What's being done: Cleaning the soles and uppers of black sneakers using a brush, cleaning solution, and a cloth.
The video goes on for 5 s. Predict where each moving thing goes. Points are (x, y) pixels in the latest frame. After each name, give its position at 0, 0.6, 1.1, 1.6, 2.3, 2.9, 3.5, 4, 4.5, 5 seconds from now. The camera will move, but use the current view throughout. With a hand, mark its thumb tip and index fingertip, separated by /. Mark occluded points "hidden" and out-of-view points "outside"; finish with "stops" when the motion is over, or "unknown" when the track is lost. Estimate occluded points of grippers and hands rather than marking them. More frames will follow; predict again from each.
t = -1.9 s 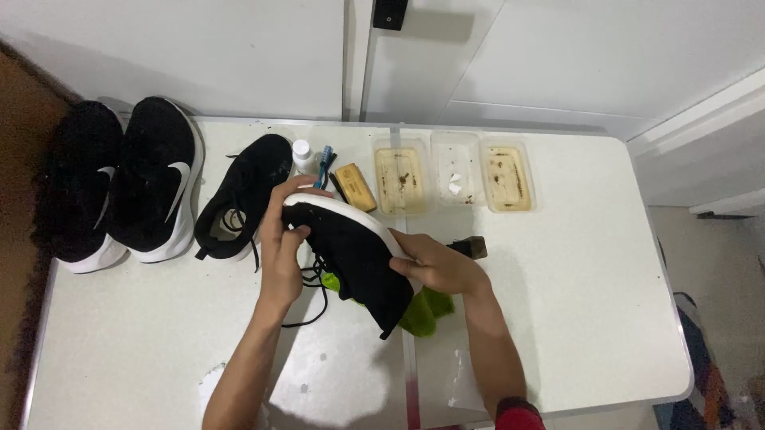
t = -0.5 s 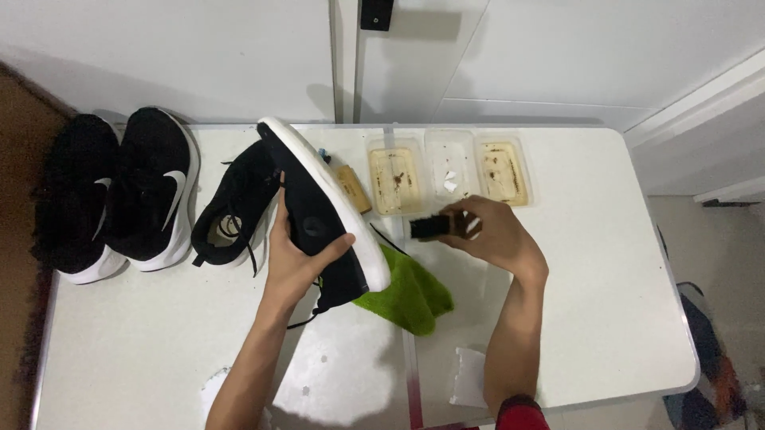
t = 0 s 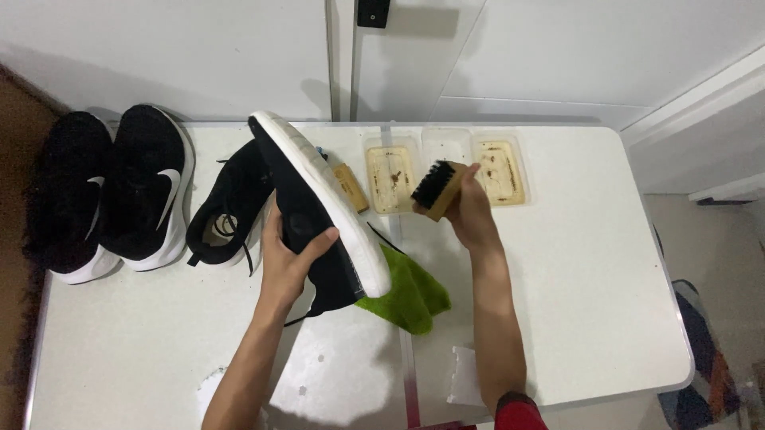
black sneaker with white sole and round logo: (320, 219) (313, 219) (320, 220) (324, 220) (340, 242) (332, 225) (351, 236) (339, 234) (302, 214) (354, 239)
wooden brush with black bristles: (439, 190) (415, 171) (393, 188) (404, 179) (404, 205) (393, 239) (412, 218) (401, 222) (370, 258) (419, 222)
left hand: (336, 229)/(297, 178) (331, 225)/(265, 171) (340, 229)/(276, 165) (348, 231)/(281, 160) (364, 269)/(337, 180) (353, 228)/(311, 164) (368, 270)/(344, 182) (354, 264)/(331, 176) (327, 222)/(262, 147) (362, 278)/(355, 190)
right hand: (478, 158)/(434, 163) (409, 184)/(423, 149) (395, 198)/(391, 168) (403, 191)/(409, 154) (397, 220)/(407, 172) (385, 261)/(378, 215) (413, 213)/(429, 176) (402, 221)/(416, 187) (364, 273)/(357, 236) (419, 216)/(430, 184)

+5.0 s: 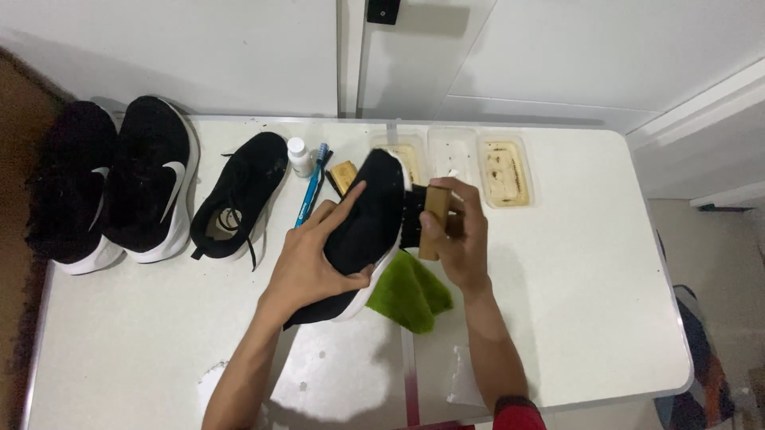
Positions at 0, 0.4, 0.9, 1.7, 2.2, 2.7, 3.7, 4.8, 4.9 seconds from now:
black sneaker with white sole and round logo: (361, 236) (363, 243) (321, 214) (342, 220) (337, 216) (333, 213) (360, 223) (362, 225) (355, 222)
wooden brush with black bristles: (427, 221) (440, 214) (385, 231) (406, 213) (406, 180) (398, 185) (426, 217) (432, 215) (418, 223)
left hand: (368, 276)/(363, 186) (371, 285)/(366, 190) (341, 223)/(283, 146) (345, 226)/(319, 175) (348, 240)/(307, 167) (341, 236)/(304, 168) (369, 250)/(335, 172) (371, 264)/(341, 178) (369, 257)/(331, 176)
right hand: (426, 215)/(438, 182) (442, 208)/(461, 176) (373, 242)/(389, 199) (394, 222)/(415, 185) (408, 191)/(405, 162) (403, 196)/(395, 168) (421, 222)/(454, 181) (432, 220)/(458, 179) (418, 227)/(442, 185)

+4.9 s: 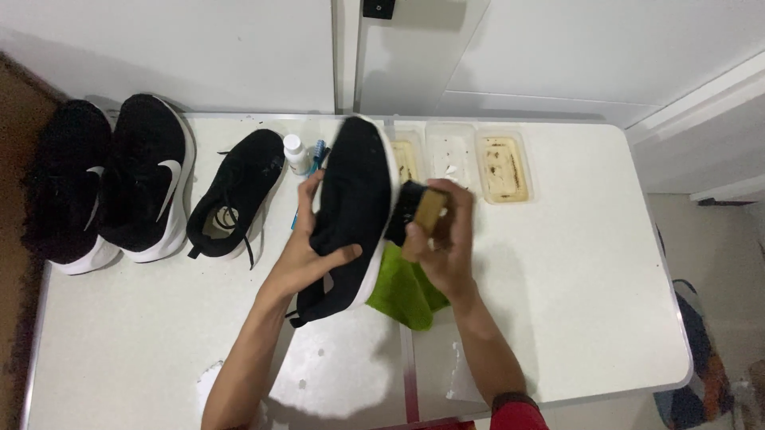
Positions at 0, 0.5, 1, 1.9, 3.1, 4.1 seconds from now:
black sneaker with white sole and round logo: (351, 220) (311, 194) (337, 211) (356, 223) (321, 200) (347, 230)
wooden brush with black bristles: (415, 220) (380, 238) (397, 225) (426, 218) (385, 238) (422, 221)
left hand: (365, 254)/(327, 174) (329, 214)/(263, 161) (356, 236)/(300, 167) (363, 264)/(329, 183) (340, 220)/(275, 161) (343, 272)/(329, 194)
right hand: (415, 224)/(439, 182) (373, 244)/(370, 198) (388, 237)/(402, 188) (419, 221)/(440, 181) (378, 241)/(378, 199) (420, 212)/(429, 181)

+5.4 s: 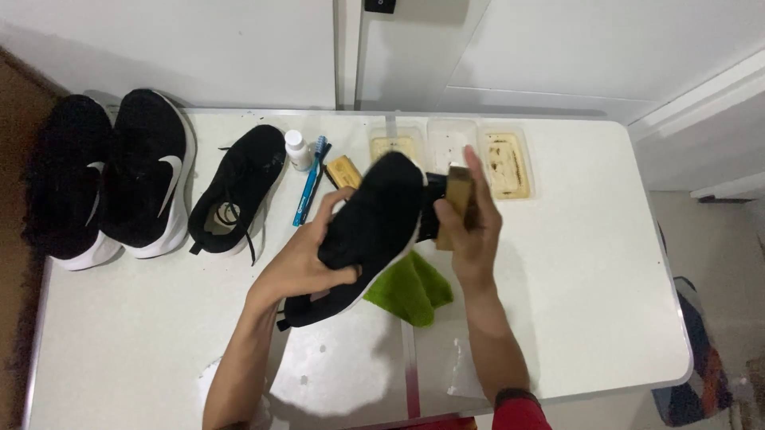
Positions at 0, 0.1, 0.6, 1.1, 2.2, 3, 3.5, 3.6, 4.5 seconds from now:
black sneaker with white sole and round logo: (363, 236) (368, 245) (360, 229) (352, 223) (335, 215) (334, 208) (295, 186) (303, 186) (343, 204)
wooden brush with black bristles: (446, 208) (458, 200) (437, 210) (428, 216) (403, 228) (395, 223) (378, 254) (373, 254) (391, 243)
left hand: (362, 271)/(348, 188) (359, 272)/(346, 191) (359, 267)/(350, 185) (353, 259)/(337, 184) (335, 251)/(321, 176) (342, 241)/(314, 166) (310, 198)/(252, 146) (319, 201)/(260, 145) (305, 208)/(325, 201)
right hand: (439, 200)/(471, 150) (459, 195)/(490, 150) (427, 208)/(458, 148) (417, 222)/(435, 164) (394, 238)/(398, 186) (380, 234)/(407, 166) (363, 263)/(358, 199) (362, 259)/(363, 205) (376, 261)/(372, 266)

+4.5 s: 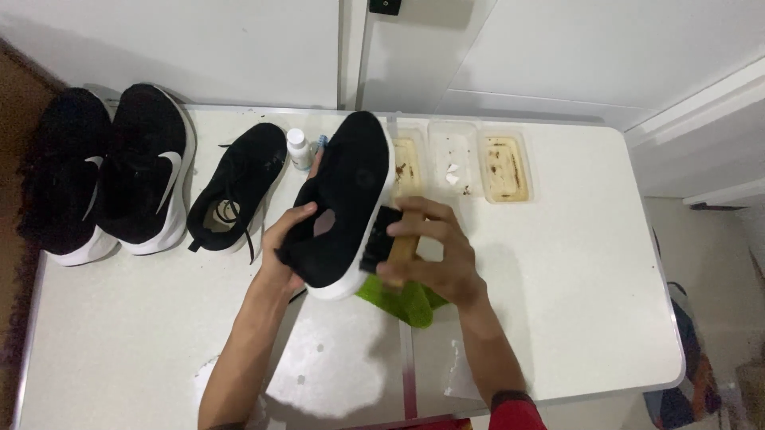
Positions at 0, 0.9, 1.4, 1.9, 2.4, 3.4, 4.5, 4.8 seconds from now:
black sneaker with white sole and round logo: (343, 203) (331, 202) (331, 204) (335, 206) (332, 204) (325, 199) (334, 207) (324, 193)
wooden brush with black bristles: (392, 242) (393, 210) (388, 208) (392, 211) (391, 205) (363, 246) (398, 203) (348, 250)
left hand: (306, 206)/(325, 201) (293, 202)/(312, 150) (285, 216)/(296, 180) (276, 226)/(284, 193) (275, 237)/(280, 205) (277, 246)/(278, 218) (284, 246)/(281, 225) (283, 249)/(280, 229)
right hand: (377, 261)/(373, 265) (388, 231)/(383, 220) (375, 239)/(374, 211) (380, 240)/(373, 208) (384, 239)/(378, 210) (354, 291)/(351, 273) (385, 239)/(383, 218) (333, 296)/(332, 284)

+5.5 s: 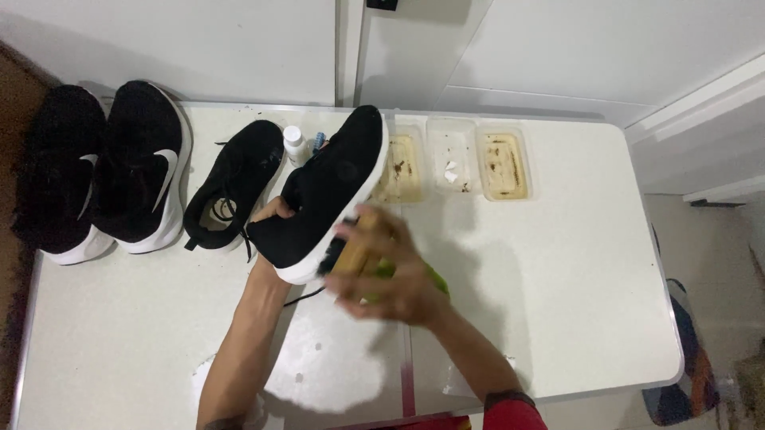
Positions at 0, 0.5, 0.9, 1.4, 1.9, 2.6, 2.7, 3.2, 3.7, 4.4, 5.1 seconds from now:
wooden brush with black bristles: (349, 248) (344, 254) (401, 186) (404, 171) (403, 175) (399, 179) (398, 179) (387, 227) (376, 232) (379, 234) (369, 271)
left hand: (284, 252)/(280, 236) (282, 255)/(277, 241) (286, 253)/(281, 241) (280, 252)/(276, 242) (277, 254)/(273, 247) (279, 253)/(277, 250) (278, 253)/(276, 250) (315, 227)/(314, 226) (319, 227)/(320, 227) (318, 207)/(320, 210) (323, 237)/(325, 234)
right hand: (333, 297)/(334, 307) (323, 312)/(322, 303) (384, 200)/(393, 169) (403, 181)/(403, 150) (405, 184)/(396, 161) (406, 187)/(391, 165) (405, 187)/(391, 164) (383, 233)/(373, 219) (366, 268)/(363, 235) (394, 271)/(364, 247) (373, 326)/(396, 308)

